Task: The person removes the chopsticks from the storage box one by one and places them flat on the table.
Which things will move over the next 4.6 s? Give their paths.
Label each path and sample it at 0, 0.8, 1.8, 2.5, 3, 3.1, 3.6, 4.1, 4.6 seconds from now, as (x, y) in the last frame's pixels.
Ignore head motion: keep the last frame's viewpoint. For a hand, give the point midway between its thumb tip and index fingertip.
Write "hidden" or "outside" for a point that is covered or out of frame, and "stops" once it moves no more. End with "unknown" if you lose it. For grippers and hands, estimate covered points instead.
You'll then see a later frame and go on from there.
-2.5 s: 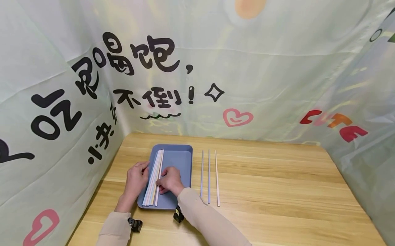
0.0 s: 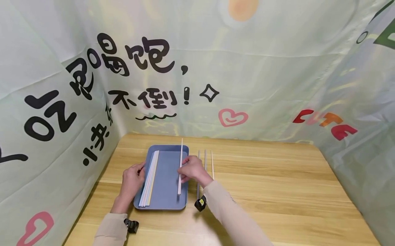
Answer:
pale pink chopstick: (181, 167) (202, 168) (218, 173) (220, 176) stops
right hand: (183, 170) (205, 172) (222, 177) (224, 180) (224, 180) (224, 181) (215, 169) (189, 163) (169, 169)

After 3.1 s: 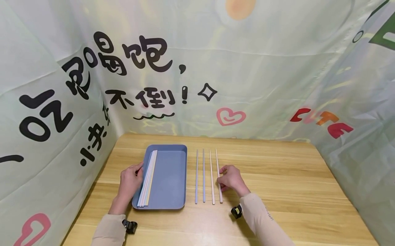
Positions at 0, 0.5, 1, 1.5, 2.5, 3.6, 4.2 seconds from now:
right hand: (222, 180) (214, 168) (187, 163) (167, 169) (155, 180) stops

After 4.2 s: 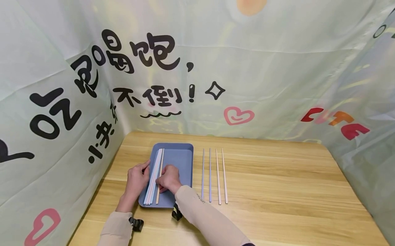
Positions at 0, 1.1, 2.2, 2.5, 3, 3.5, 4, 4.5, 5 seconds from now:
pale yellow chopstick: (160, 176) (169, 172) (193, 165) (203, 165) (214, 168) (222, 171) (228, 173) (233, 175) (232, 176)
right hand: (162, 181) (170, 175) (195, 167) (206, 168) (216, 171) (225, 174) (231, 177) (236, 178) (236, 179)

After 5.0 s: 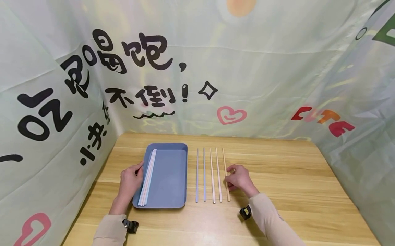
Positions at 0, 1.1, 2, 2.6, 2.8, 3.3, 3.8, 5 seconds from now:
right hand: (230, 177) (198, 162) (166, 172) (156, 179) stops

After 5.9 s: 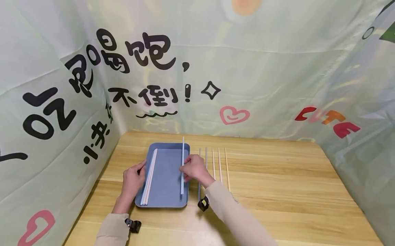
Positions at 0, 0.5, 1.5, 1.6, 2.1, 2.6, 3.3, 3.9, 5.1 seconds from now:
light blue chopstick: (183, 165) (201, 164) (233, 169) (235, 170) (237, 173) stops
right hand: (185, 168) (203, 167) (236, 172) (238, 173) (241, 176) (241, 178) (241, 177) (220, 163) (169, 169)

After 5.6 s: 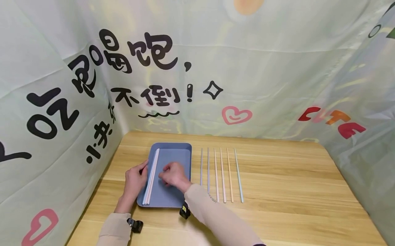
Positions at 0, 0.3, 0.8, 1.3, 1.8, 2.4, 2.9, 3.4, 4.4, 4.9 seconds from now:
pale pink chopstick: (154, 176) (154, 176) (154, 176) (154, 176) (154, 176) (156, 176) (156, 177) (158, 177) (168, 169) (180, 164)
right hand: (164, 175) (162, 178) (157, 181) (157, 181) (157, 181) (157, 182) (157, 184) (158, 182) (168, 174) (181, 169)

